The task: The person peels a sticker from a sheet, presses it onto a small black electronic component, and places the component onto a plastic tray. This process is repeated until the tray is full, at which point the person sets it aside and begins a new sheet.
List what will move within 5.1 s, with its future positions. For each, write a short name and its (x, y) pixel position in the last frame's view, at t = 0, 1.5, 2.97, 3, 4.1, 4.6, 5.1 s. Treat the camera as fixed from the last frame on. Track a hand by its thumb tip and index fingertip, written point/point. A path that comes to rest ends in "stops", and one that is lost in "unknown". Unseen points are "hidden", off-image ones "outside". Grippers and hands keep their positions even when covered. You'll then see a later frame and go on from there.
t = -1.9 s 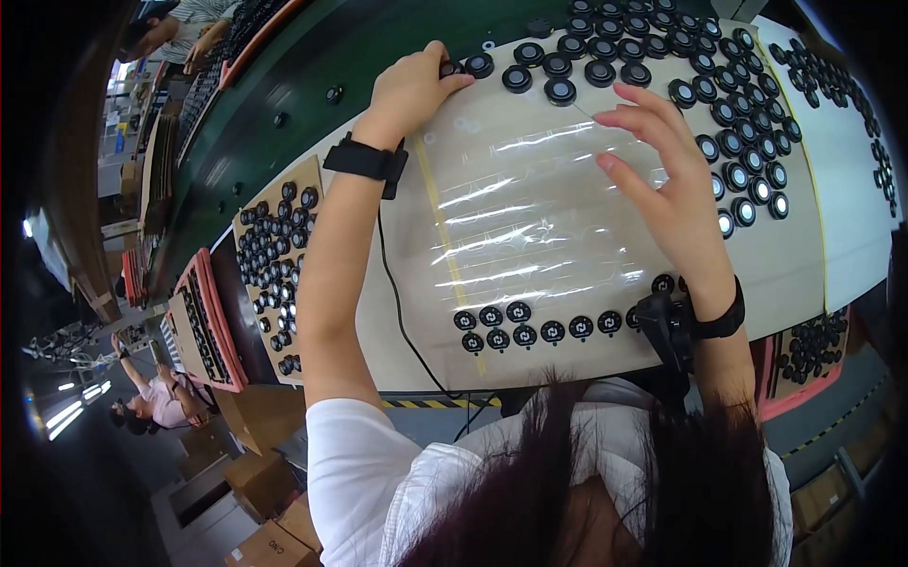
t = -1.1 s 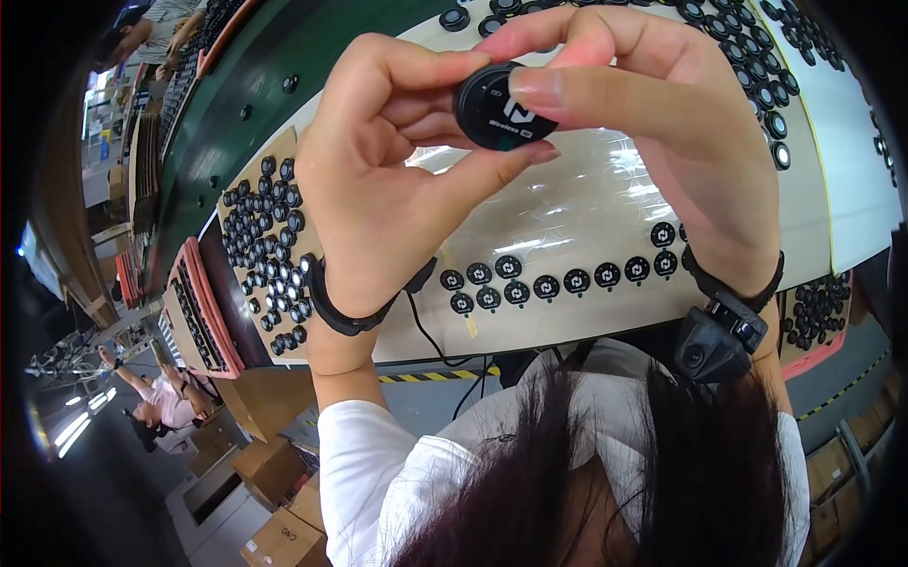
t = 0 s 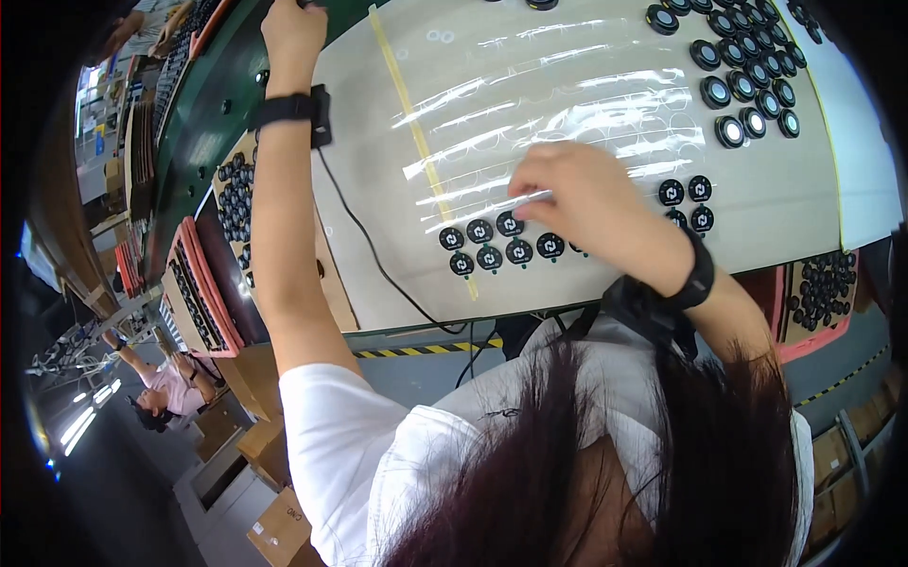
round black component: hidden outside (482, 25) (481, 24) hidden hidden hidden
round black component: outside outside outside outside outside (496, 1) (504, 36)
round black logo sticker: (480, 231) (516, 167) (478, 20) (478, 18) hidden hidden hidden
round black logo sticker: (509, 223) outside hidden hidden outside outside (514, 38)
left hand: (306, 6)/outside (452, 30)/outside (511, 68)/outside (512, 66)/outside outside (479, 1)/outside (523, 86)/outside
right hand: (518, 207)/(519, 188) (533, 183)/(530, 34) unknown

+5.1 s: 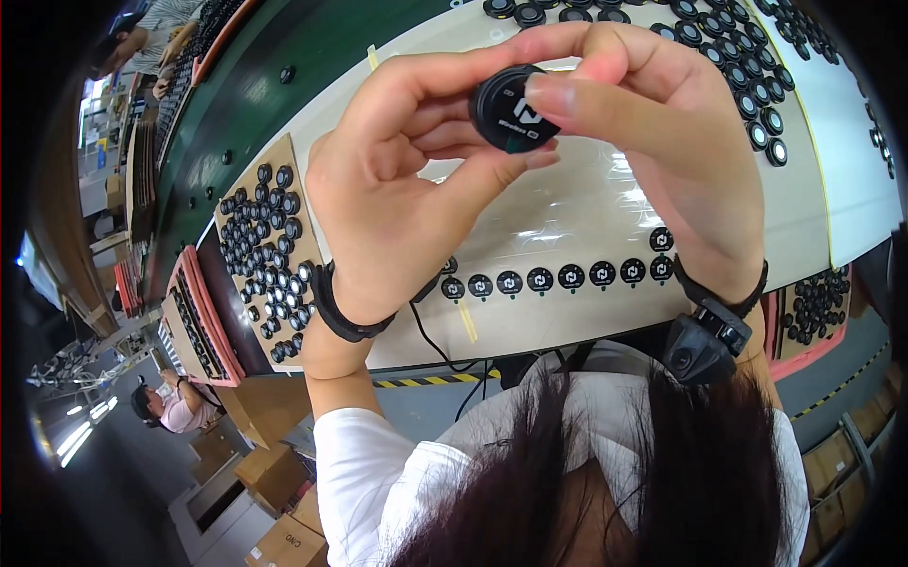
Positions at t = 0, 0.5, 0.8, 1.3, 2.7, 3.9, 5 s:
round black component: (514, 109) (493, 102) (492, 124) (346, 56) hidden hidden hidden
round black component: (529, 36) (529, 36) (529, 36) (529, 36) (567, 121) (555, 128) hidden
round black logo sticker: (522, 109) (497, 105) (496, 126) hidden hidden hidden hidden
round black logo sticker: (450, 265) (450, 265) (450, 265) (450, 265) (607, 129) (558, 130) hidden
left hand: (528, 149)/(498, 53) (516, 149)/(476, 52) (497, 155)/(465, 74) (340, 54)/(328, 34) (587, 180)/(585, 78) (554, 166)/(558, 78) (580, 183)/(610, 121)
right hand: (552, 92)/(580, 115) (524, 130)/(502, 39) (508, 73)/(541, 28) (448, 259)/(447, 251) (641, 120)/(660, 134) (605, 107)/(657, 30) (689, 247)/(687, 229)

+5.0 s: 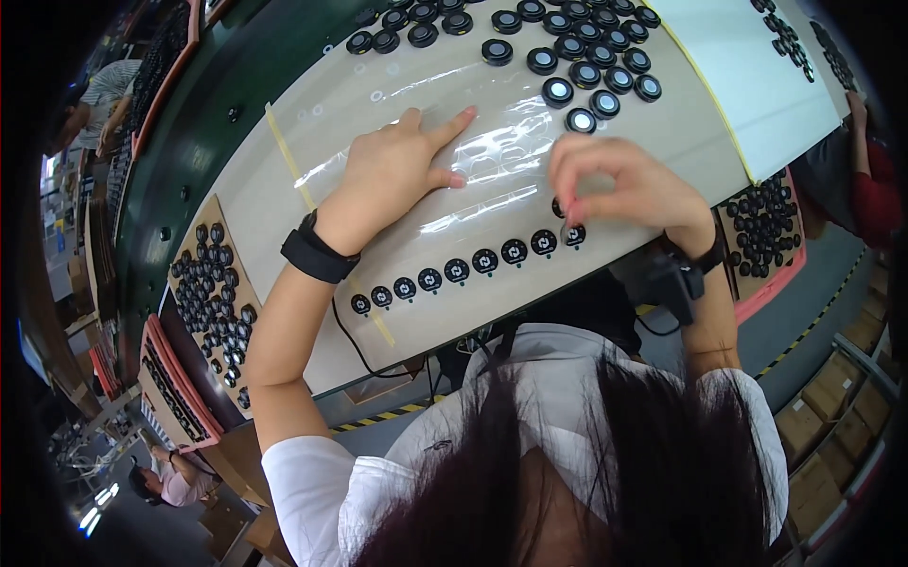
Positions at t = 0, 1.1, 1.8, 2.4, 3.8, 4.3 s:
round black component: (497, 51) (506, 23) (429, 117) (402, 123) hidden hidden
round black logo sticker: (560, 207) (622, 141) (437, 116) (400, 126) hidden hidden
round black logo sticker: hidden (640, 27) hidden hidden (422, 63) (450, 67)
left hand: (458, 179)/(473, 115) (513, 66)/(500, 37) (450, 148)/(415, 66) (425, 155)/(387, 74) (301, 87)/(287, 59) (364, 62)/(352, 40)
right hand: (569, 206)/(559, 188) (628, 139)/(645, 44) (435, 94)/(434, 8) (383, 97)/(394, 27) (460, 107)/(447, 70) (475, 80)/(477, 66)

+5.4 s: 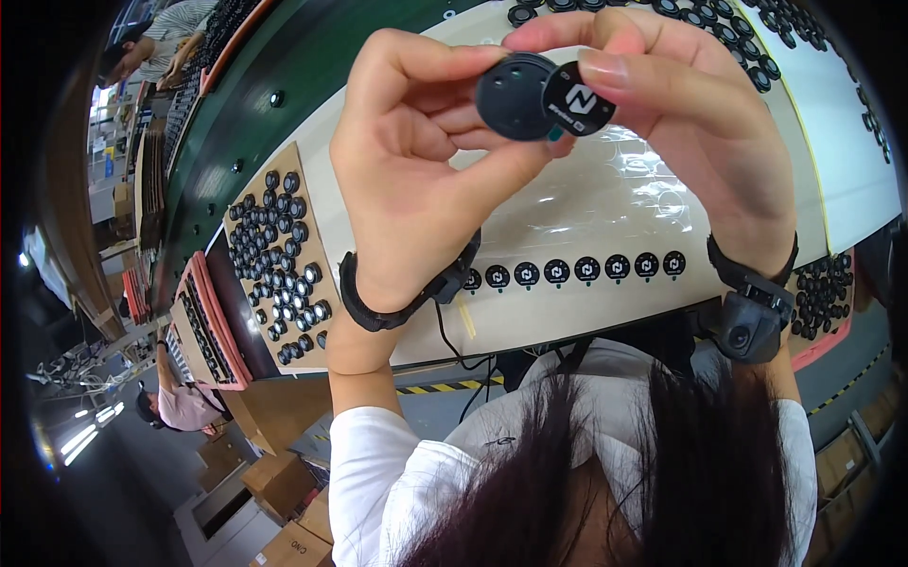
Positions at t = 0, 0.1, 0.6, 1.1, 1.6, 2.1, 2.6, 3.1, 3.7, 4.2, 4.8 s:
clear plastic sticker sheet: (567, 198) (567, 198) (567, 198) (567, 198) (567, 198) (567, 198) (471, 325) (545, 272) (557, 238) (573, 252) (554, 281)
round black component: (516, 96) (541, 102) (550, 106) (550, 101) (412, 13) hidden hidden hidden hidden hidden hidden
round black logo sticker: (579, 99) (576, 102) (556, 110) (553, 104) hidden hidden hidden hidden hidden hidden hidden
left hand: (554, 142)/(487, 55) (558, 144)/(491, 55) (546, 146)/(485, 59) (556, 138)/(502, 55) (421, 30)/(416, 2) (407, 136)/(380, 87) (503, 367)/(482, 313) (408, 232)/(387, 214) (391, 18)/(377, 16) (389, 168)/(386, 160) (472, 347)/(471, 337)
right hand: (573, 77)/(577, 90) (580, 75)/(594, 97) (577, 72)/(592, 80) (553, 106)/(571, 97) (665, 174)/(685, 65) (766, 271)/(751, 208) (651, 295)/(629, 266) (689, 285)/(668, 262) (678, 280)/(654, 261) (675, 280)/(649, 263) (667, 267)/(656, 261)

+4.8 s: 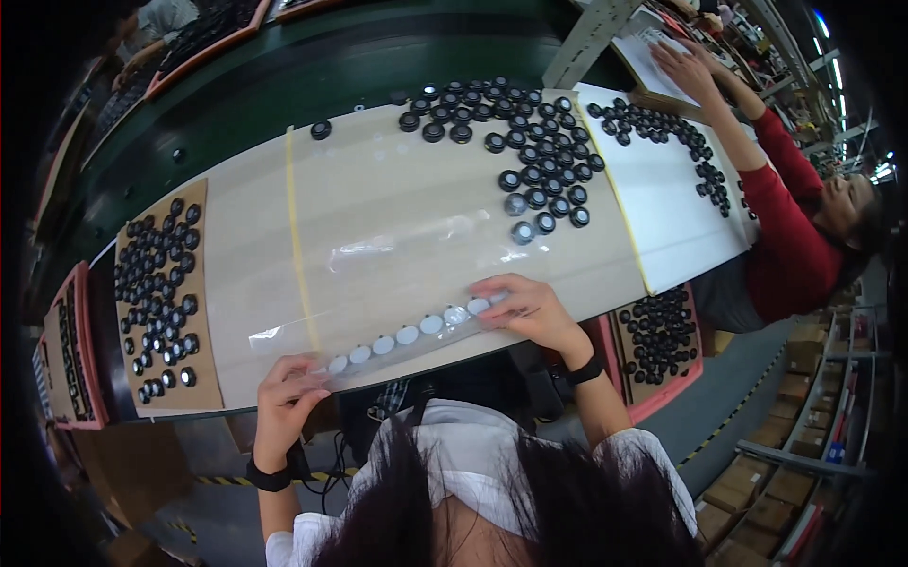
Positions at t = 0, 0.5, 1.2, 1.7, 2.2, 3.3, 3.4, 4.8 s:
clear plastic sticker sheet: (397, 291) (416, 301) (403, 293) (400, 292) (404, 290) (414, 293) (410, 277) (370, 258)
left hand: (326, 393)/(325, 382) (338, 386)/(341, 374) (344, 387)/(340, 378) (343, 376)/(336, 382) (346, 359)/(330, 377) (446, 372)/(440, 327) (446, 376)/(438, 327) (309, 373)/(277, 328)
right hand: (494, 320)/(483, 314) (499, 322)/(493, 311) (498, 320)/(490, 310) (485, 303)/(488, 298) (472, 306)/(504, 303) (510, 283)/(528, 266) (508, 295)/(527, 270) (498, 320)/(488, 287)

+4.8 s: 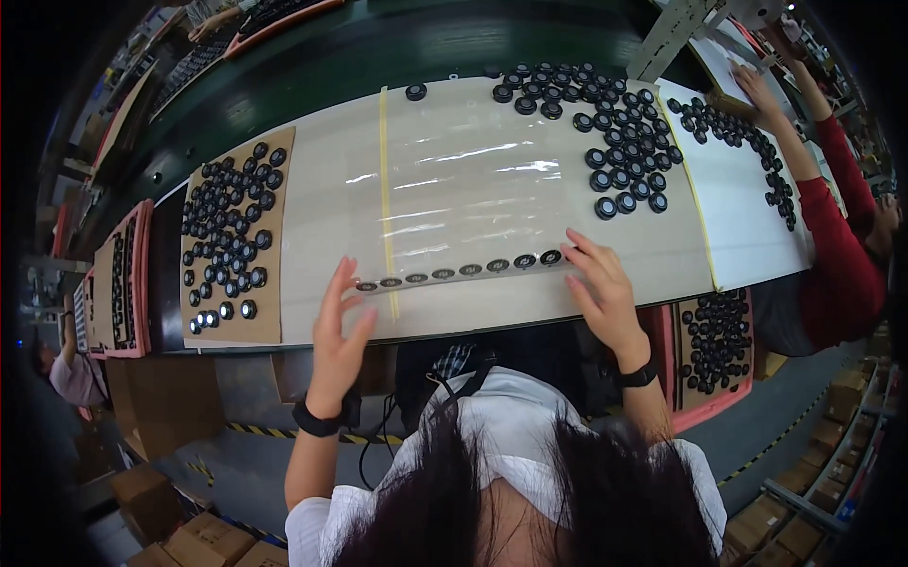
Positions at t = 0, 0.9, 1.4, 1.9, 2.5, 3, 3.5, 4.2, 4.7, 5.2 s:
clear plastic sticker sheet: (457, 206) (496, 219) stops
round black component: (606, 207) (606, 207) (606, 207) (606, 200) (607, 188) (579, 193) (575, 185) (500, 151) hidden hidden
round black logo sticker: (525, 261) (555, 267) (555, 267) (678, 250) (634, 209) (583, 195) (579, 187) (502, 151) hidden hidden
round black logo sticker: (498, 265) (552, 280) (533, 217) (721, 200) hidden hidden hidden (604, 133) (672, 212) (663, 207)
left hand: (376, 313)/(351, 265) (487, 240)/(518, 183) (485, 244)/(514, 183) (604, 224)/(615, 197) (611, 209)/(614, 175) (576, 218)/(583, 162) (570, 216)/(577, 158) (477, 166)/(496, 139) (487, 114)/(483, 94) (603, 193)/(602, 171)
right hand: (571, 286)/(566, 250) (555, 276)/(548, 261) (565, 263)/(548, 228) (683, 255)/(720, 212) (647, 205)/(672, 144) (599, 180)/(603, 114) (597, 166)/(607, 116) (594, 202)/(618, 149) (673, 229)/(678, 216) (667, 204)/(675, 212)

